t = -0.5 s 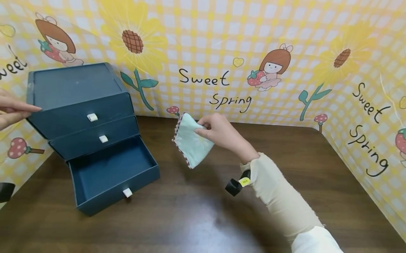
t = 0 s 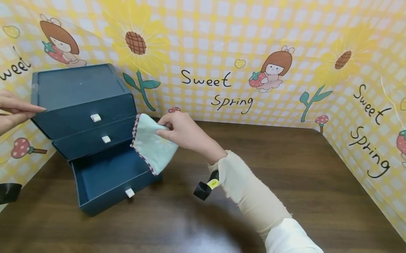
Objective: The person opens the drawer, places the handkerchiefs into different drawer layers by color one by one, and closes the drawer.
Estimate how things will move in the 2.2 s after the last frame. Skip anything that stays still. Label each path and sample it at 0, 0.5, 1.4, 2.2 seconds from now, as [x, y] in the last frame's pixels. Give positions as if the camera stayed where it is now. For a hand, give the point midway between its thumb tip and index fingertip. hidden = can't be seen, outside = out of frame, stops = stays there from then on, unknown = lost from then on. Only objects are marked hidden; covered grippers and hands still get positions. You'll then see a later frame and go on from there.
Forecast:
light mint handkerchief with checked trim: [153, 144] [126, 148] [99, 158] [114, 171]
right hand: [152, 132] [122, 135] [97, 144] [125, 157]

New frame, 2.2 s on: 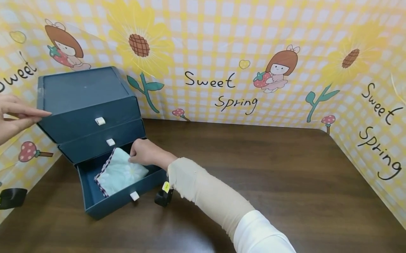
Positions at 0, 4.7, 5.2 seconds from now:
right hand: [129, 160] [133, 200] [133, 196]

